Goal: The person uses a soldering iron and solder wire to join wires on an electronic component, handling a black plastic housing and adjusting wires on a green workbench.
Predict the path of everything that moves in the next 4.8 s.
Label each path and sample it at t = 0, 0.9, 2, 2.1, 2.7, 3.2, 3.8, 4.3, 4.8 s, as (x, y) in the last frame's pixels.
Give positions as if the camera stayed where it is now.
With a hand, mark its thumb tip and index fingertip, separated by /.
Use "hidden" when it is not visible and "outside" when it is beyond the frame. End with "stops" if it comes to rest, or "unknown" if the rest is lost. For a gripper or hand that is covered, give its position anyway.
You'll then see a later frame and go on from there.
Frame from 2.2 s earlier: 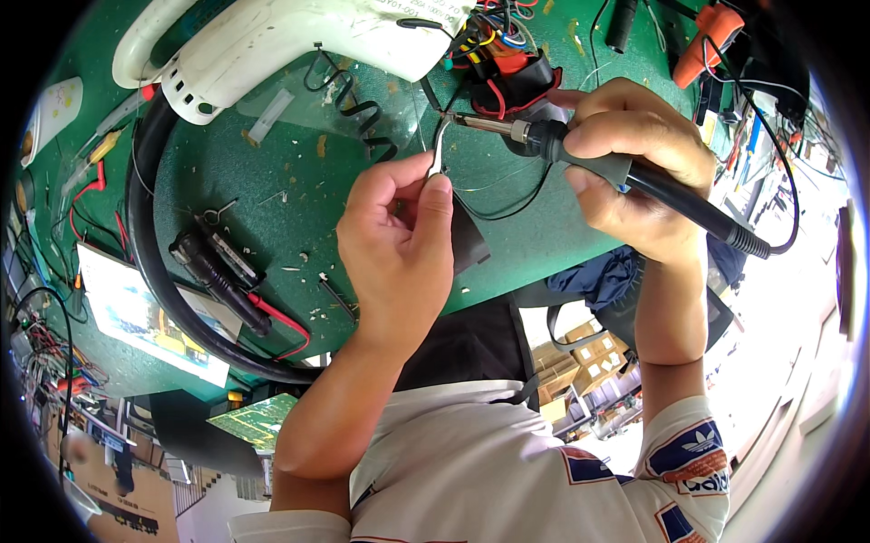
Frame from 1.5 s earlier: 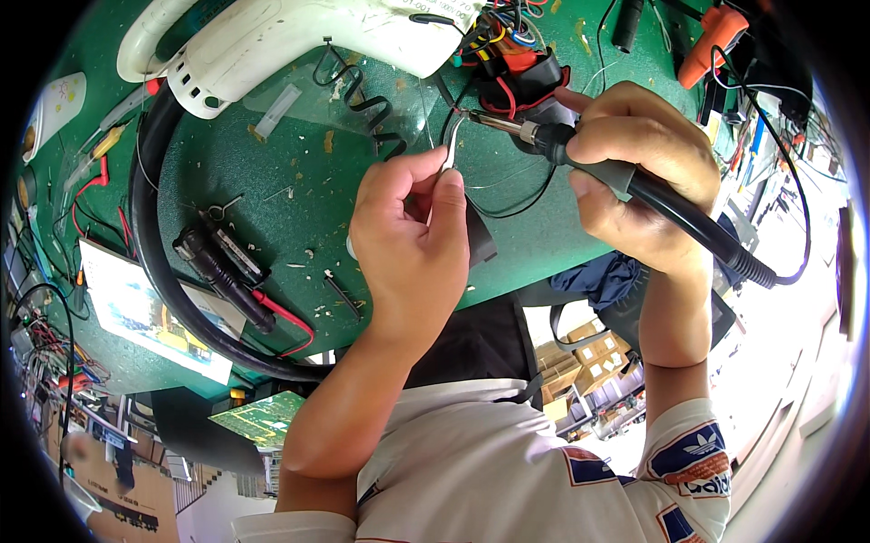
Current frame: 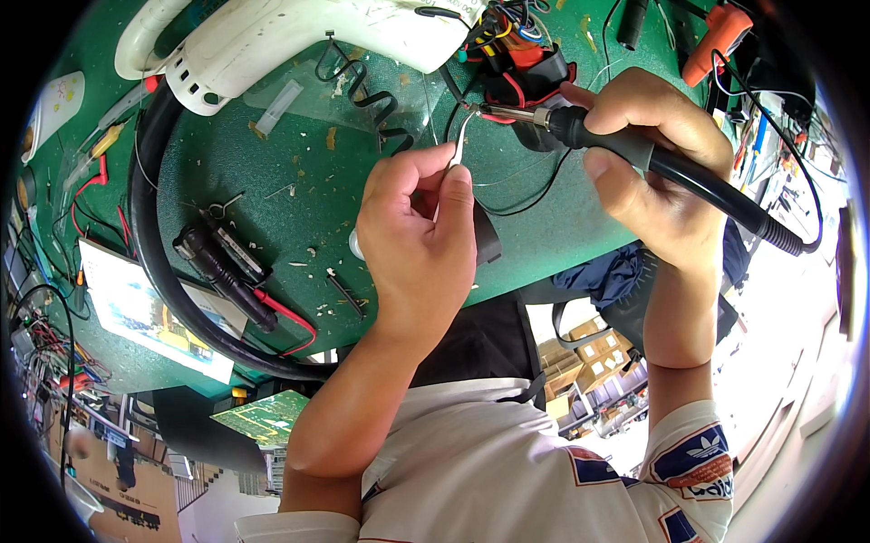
black soldering iron: (632, 148) (637, 124) (637, 126) (636, 126) (637, 121) (637, 117) (645, 110) (644, 114) (642, 105)
right hand: (599, 154)/(599, 120) (603, 135)/(604, 95) (592, 142)/(595, 102) (587, 137)/(592, 92) (587, 132)/(591, 90) (585, 128)/(591, 85) (607, 124)/(598, 76) (599, 124)/(597, 78) (602, 121)/(604, 93)

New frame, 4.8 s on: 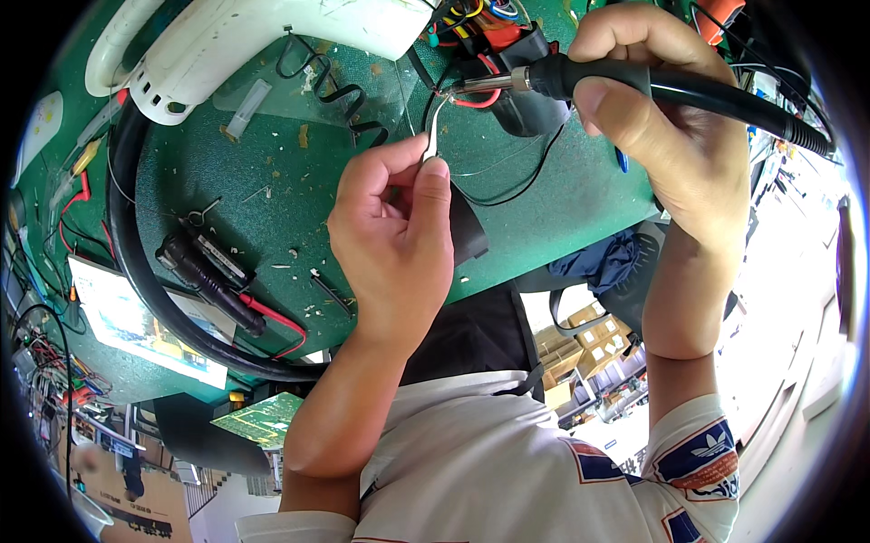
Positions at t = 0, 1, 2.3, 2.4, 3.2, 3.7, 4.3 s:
black soldering iron: (631, 81) (630, 86) (645, 87) (656, 92) (653, 113) (679, 158) (673, 188)
curved metal tweezers: (431, 147) (431, 148) (430, 148) (429, 149) (414, 156) (292, 203) hidden
left hand: (439, 166)/(427, 146) (439, 168)/(430, 146) (437, 167)/(429, 146) (437, 167)/(429, 146) (424, 180)/(414, 152) (295, 227)/(289, 198) (331, 185)/(316, 145)
right hand: (587, 101)/(588, 70) (589, 102)/(590, 67) (623, 100)/(596, 43) (632, 104)/(605, 47) (712, 157)/(701, 111) (721, 199)/(709, 161) (689, 210)/(674, 186)

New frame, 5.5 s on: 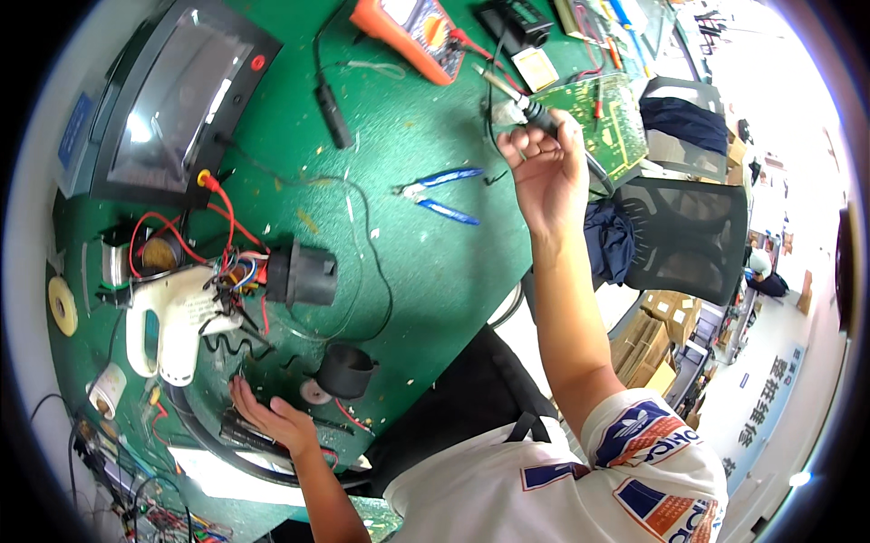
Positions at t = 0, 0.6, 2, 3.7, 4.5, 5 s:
black soldering iron: (538, 115) (573, 82) (532, 46) stops
red connector wire: (265, 318) (265, 318) (270, 331) (243, 293) (234, 290) (256, 311)
right hand: (572, 130)/(555, 120) (593, 89)/(572, 83) (292, 311)/(277, 312) (254, 280)/(250, 272) (247, 271)/(235, 265) (269, 286)/(254, 285)

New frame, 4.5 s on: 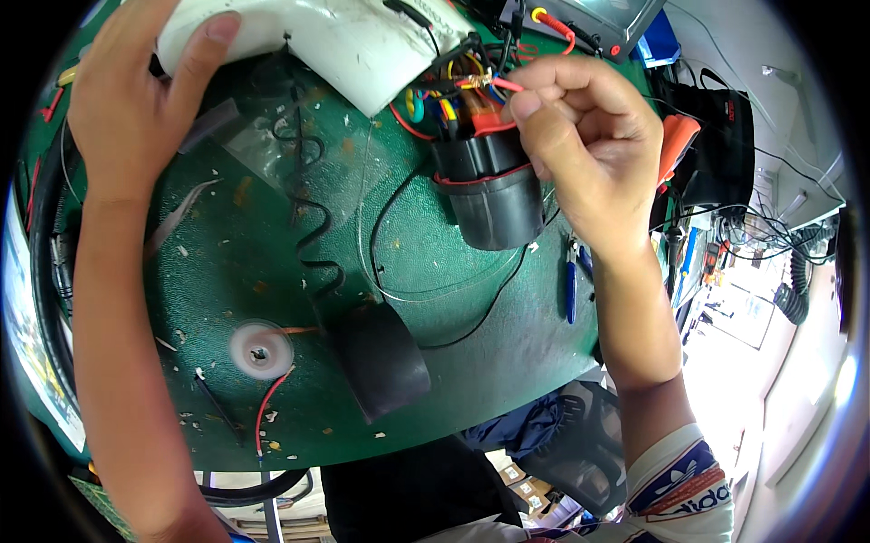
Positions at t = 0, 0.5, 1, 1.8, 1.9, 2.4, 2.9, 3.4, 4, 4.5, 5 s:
white charging gun housing: (306, 23) (302, 28) (293, 21) (287, 25) (290, 17) (257, 20) (189, 3) outside hidden hidden outside
red connector wire: (508, 86) (488, 136) (443, 185) (471, 143) stops
left hand: (218, 18)/outside (258, 23)/outside (235, 27)/outside (235, 31)/outside (238, 30)/outside (211, 69)/outside (163, 51)/(157, 4) (141, 30)/outside unknown
right hand: (519, 103)/(515, 80) (506, 148)/(504, 122) (483, 201)/(474, 182) (496, 181)/(506, 116) (509, 202)/(530, 132) (513, 423)/(527, 404) (472, 465)/(469, 454) (453, 430)/(447, 421) (435, 409)/(434, 402) (407, 385)/(405, 376) (399, 389)/(394, 377)

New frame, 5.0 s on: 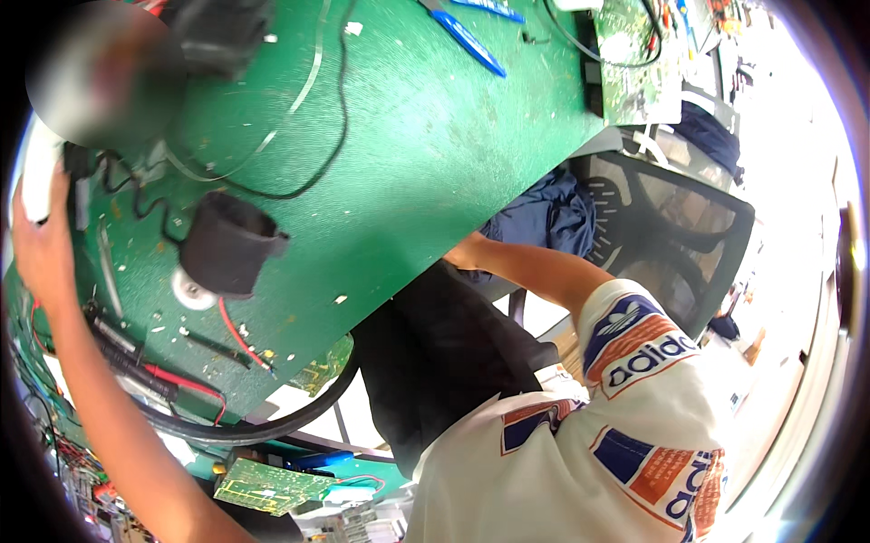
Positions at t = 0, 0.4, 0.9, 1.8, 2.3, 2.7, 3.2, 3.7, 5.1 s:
white charging gun housing: (41, 163) (77, 96) (66, 99) (78, 109) (66, 120) (57, 129) (46, 140) (50, 149) (36, 192)
black plastic connector plug: (217, 34) (217, 34) (217, 34) (217, 34) (217, 34) (217, 34) (217, 34) (217, 34) (166, 22)
black mesh office chair: (632, 231) (637, 237) (668, 167) hidden hidden hidden hidden hidden hidden
right hand: (433, 238)/(423, 228) (447, 306)/(437, 294) (412, 289)/(409, 284) (406, 231)/(396, 223) (390, 203)/(375, 190) (369, 175)/(353, 157) (384, 194)/(367, 175) (460, 280)/(439, 273) (196, 63)/outside

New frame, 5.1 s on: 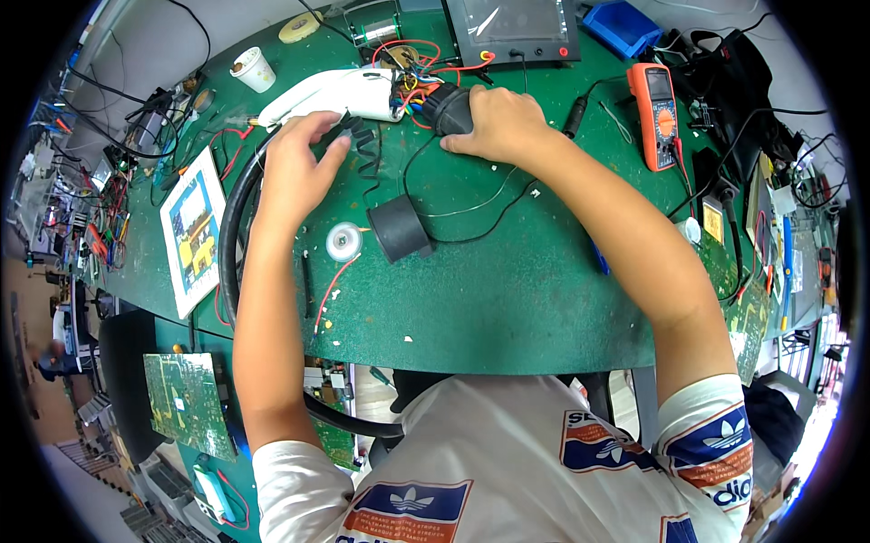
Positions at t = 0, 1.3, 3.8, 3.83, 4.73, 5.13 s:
red connector wire: (415, 95) (423, 115) (440, 95) (441, 98) (436, 97) (438, 92)
left hand: (344, 141)/(335, 117) (413, 127)/(406, 117) (417, 117)/(410, 109) stops
right hand: (452, 147)/(481, 115) (431, 108)/(420, 99) (447, 97)/(445, 86) (449, 98)/(447, 85) (432, 104)/(420, 93) (427, 98)/(419, 90)

